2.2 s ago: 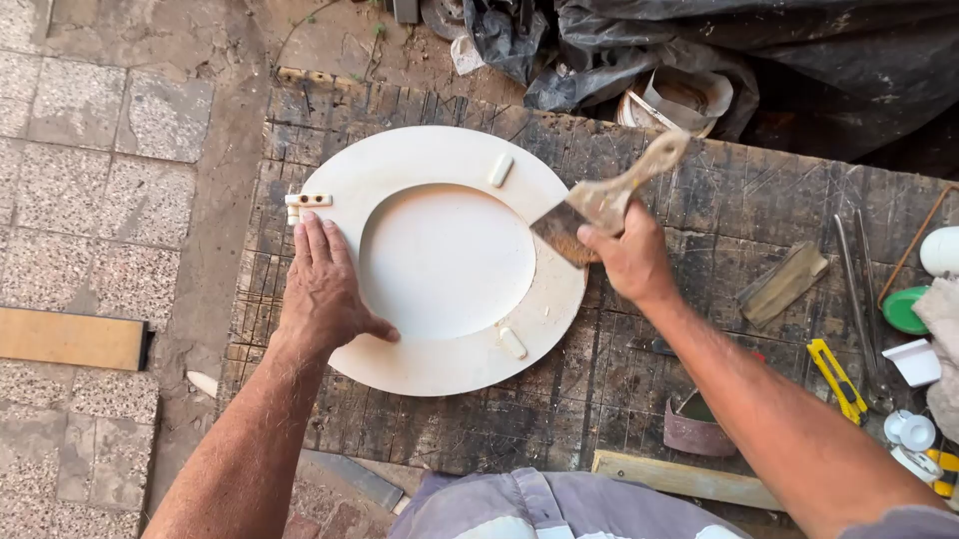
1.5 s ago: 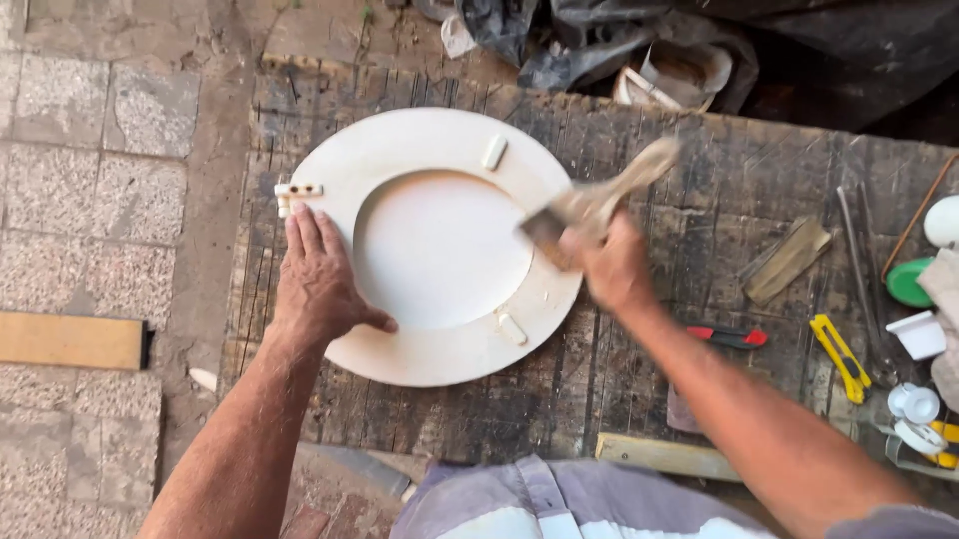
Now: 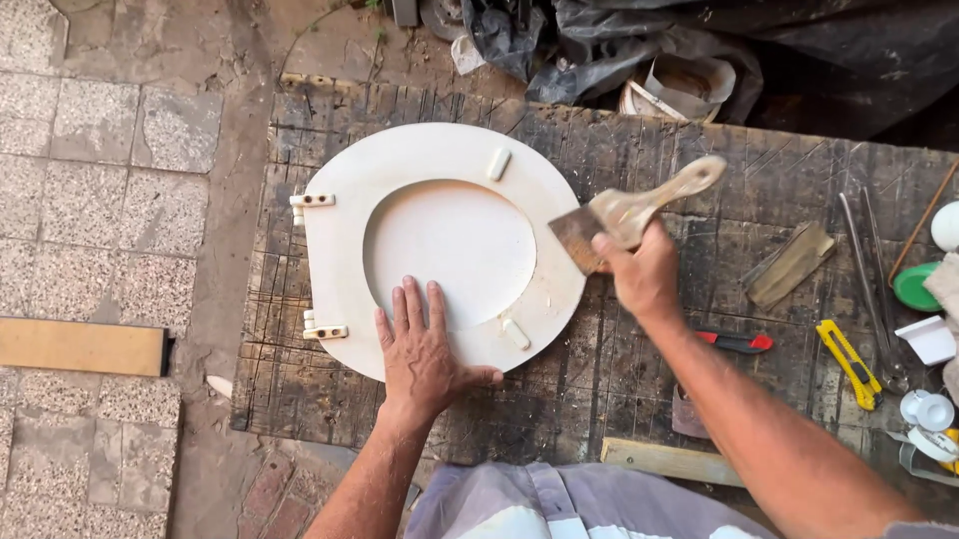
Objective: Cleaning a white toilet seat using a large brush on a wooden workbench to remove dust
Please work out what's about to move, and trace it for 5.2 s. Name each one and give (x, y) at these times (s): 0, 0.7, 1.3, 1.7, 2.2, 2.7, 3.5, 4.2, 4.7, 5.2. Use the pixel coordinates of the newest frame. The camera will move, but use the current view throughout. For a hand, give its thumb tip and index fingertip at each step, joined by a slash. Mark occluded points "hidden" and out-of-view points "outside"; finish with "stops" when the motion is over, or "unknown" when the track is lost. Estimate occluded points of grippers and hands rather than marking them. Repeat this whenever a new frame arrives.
wide metal scraper with wooden handle: (626, 214) (605, 254) (587, 272) (624, 242) (651, 245) (629, 257) (588, 269) (591, 275) (598, 266) (589, 253)
left hand: (504, 384)/(431, 285) (506, 383)/(431, 284) (504, 381)/(430, 283) (506, 378)/(428, 284) (450, 363)/(399, 263) (432, 370)/(401, 253) stops
right hand: (602, 235)/(622, 222) (581, 273)/(601, 259) (567, 287)/(583, 275) (596, 265)/(610, 257) (614, 263)/(646, 249) (588, 268)/(627, 252) (560, 291)/(583, 273) (551, 292)/(571, 275) (572, 289)/(593, 274) (563, 285)/(577, 268)

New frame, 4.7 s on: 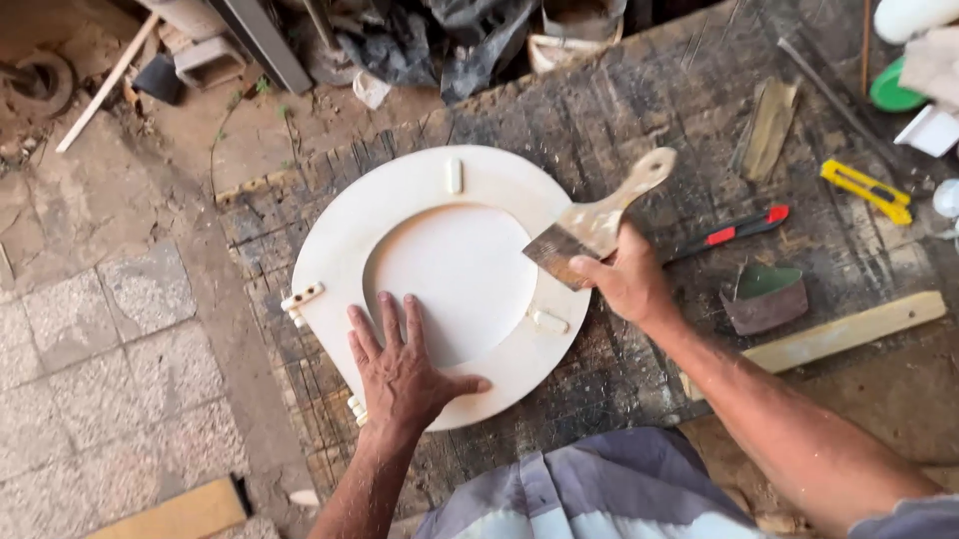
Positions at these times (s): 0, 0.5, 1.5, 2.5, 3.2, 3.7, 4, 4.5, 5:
wide metal scraper with wooden handle: (596, 223) (583, 216) (539, 236) (524, 241) (516, 252) (566, 237) (557, 246) (555, 249) (561, 243)
right hand: (583, 256)/(595, 232) (574, 258)/(578, 235) (542, 276)/(543, 235) (529, 277)/(530, 244) (524, 287)/(519, 266) (538, 278)/(554, 256) (534, 284)/(544, 263) (538, 287)/(544, 267) (535, 274)/(543, 268)

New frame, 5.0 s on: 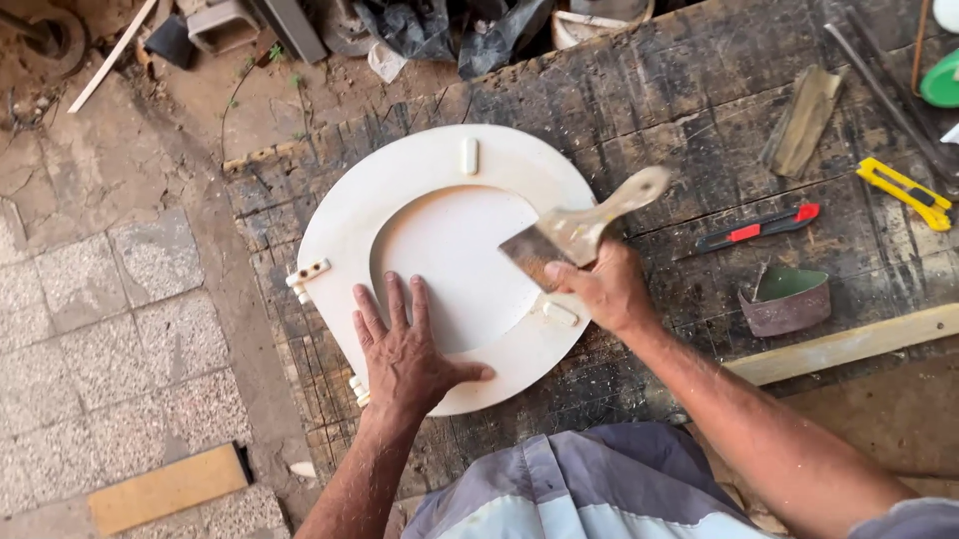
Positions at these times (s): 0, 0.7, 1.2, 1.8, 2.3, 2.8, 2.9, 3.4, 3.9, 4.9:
wide metal scraper with wooden handle: (578, 232) (559, 251) (553, 253) (668, 151) (623, 172) (624, 176) (601, 199) (610, 215) (614, 158) (638, 143)
right hand: (549, 263)/(557, 257) (536, 284)/(543, 269) (535, 291)/(539, 273) (619, 181)/(632, 178) (589, 214)/(600, 205) (591, 216)/(599, 217) (578, 236)/(584, 232) (582, 250)/(591, 246) (588, 206)/(596, 198) (610, 187)/(621, 187)

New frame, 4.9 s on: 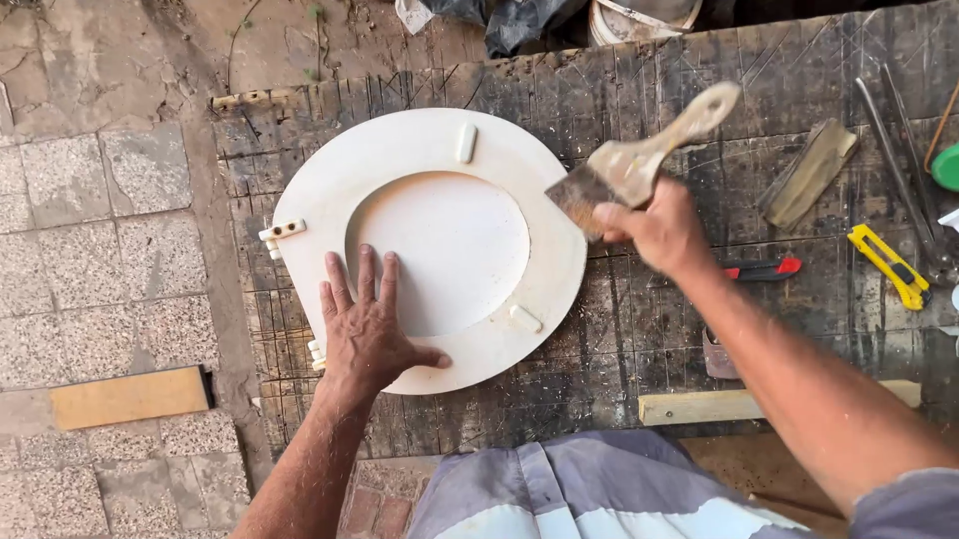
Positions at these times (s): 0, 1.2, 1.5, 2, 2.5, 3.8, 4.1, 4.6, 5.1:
wide metal scraper with wooden handle: (631, 168) (564, 265) (626, 264) (555, 247) (558, 249) (620, 198) (601, 106) (554, 156) (564, 152)
right hand: (594, 208)/(606, 208) (543, 303)/(549, 306) (620, 310)/(625, 300) (578, 277)/(583, 273) (568, 278)/(580, 273) (607, 249)/(612, 240) (579, 156)/(585, 152) (540, 198)/(546, 192) (557, 198)/(558, 190)

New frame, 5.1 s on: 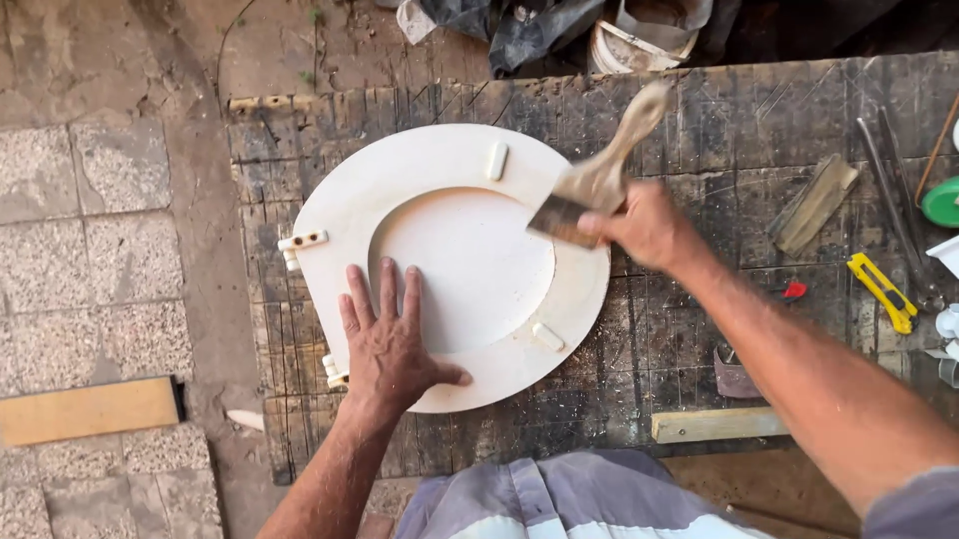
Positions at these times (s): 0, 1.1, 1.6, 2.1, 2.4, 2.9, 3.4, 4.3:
wide metal scraper with wooden handle: (596, 180) (611, 186) (640, 158) (615, 202) (630, 201) (616, 228) (668, 233) (643, 245)
right hand: (587, 223)/(587, 215) (571, 221)/(586, 235) (605, 194)/(611, 199) (585, 238)/(597, 246) (601, 233)/(613, 238) (572, 248)/(584, 258) (621, 273)/(635, 259) (614, 272)/(620, 263)

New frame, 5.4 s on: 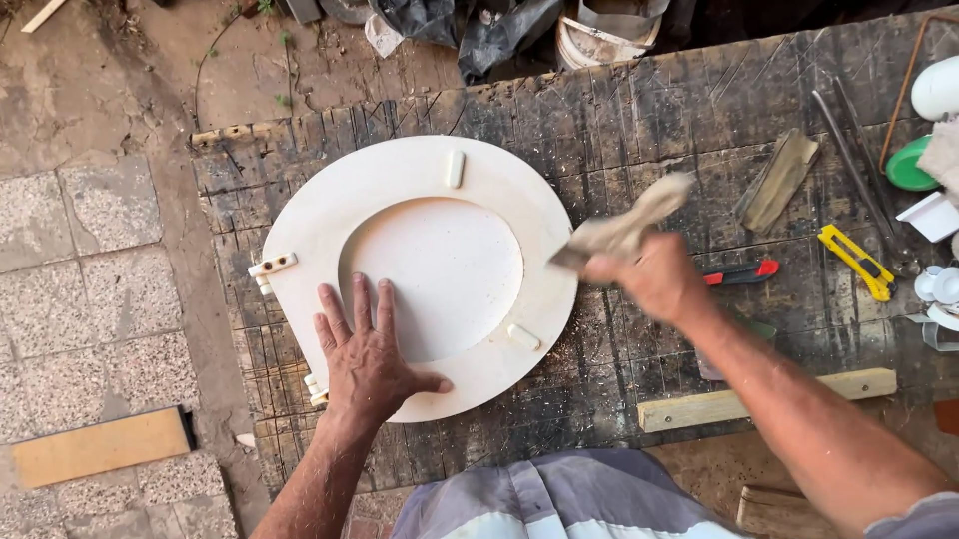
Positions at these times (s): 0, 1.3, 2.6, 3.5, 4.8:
wide metal scraper with wooden handle: (616, 232) (622, 248) (607, 234) (625, 227) (562, 271)
right hand: (575, 263)/(585, 254) (574, 276)/(579, 282) (567, 256)/(576, 270) (583, 257)/(592, 261) (529, 279)/(550, 296)

